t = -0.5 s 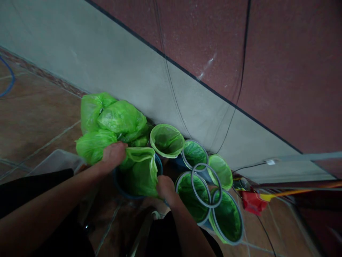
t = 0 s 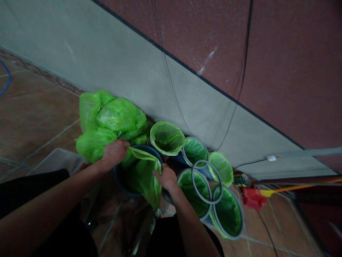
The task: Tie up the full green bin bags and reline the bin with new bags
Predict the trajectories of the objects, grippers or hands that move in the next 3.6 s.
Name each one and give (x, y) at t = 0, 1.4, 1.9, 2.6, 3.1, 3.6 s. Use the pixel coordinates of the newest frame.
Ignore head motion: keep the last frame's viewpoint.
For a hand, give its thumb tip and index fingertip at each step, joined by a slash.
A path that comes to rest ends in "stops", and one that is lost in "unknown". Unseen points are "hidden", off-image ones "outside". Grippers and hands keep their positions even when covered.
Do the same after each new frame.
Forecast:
empty green bin bag: (143, 175) (140, 170) (140, 168) (140, 174) (139, 178) (139, 174)
left hand: (125, 148)/(130, 148) (112, 164)/(111, 168) (127, 157)/(126, 151) (120, 156)/(124, 147) (130, 159)/(131, 156) (130, 151)/(130, 152)
right hand: (154, 173)/(160, 169) (169, 183)/(169, 180) (157, 172)/(155, 167) (165, 170)/(167, 164) (159, 171)/(161, 169) (159, 166)/(156, 164)

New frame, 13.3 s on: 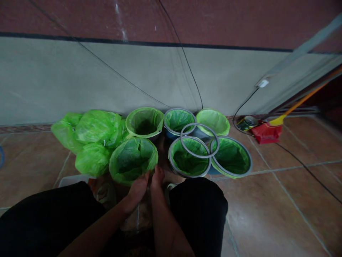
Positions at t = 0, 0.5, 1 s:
left hand: (146, 182)/(151, 174) (144, 181)/(150, 180) (149, 173)/(152, 165)

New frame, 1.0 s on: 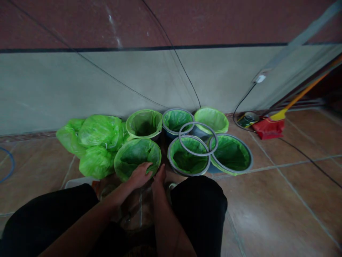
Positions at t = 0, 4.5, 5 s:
empty green bin bag: (137, 159) hidden (128, 163)

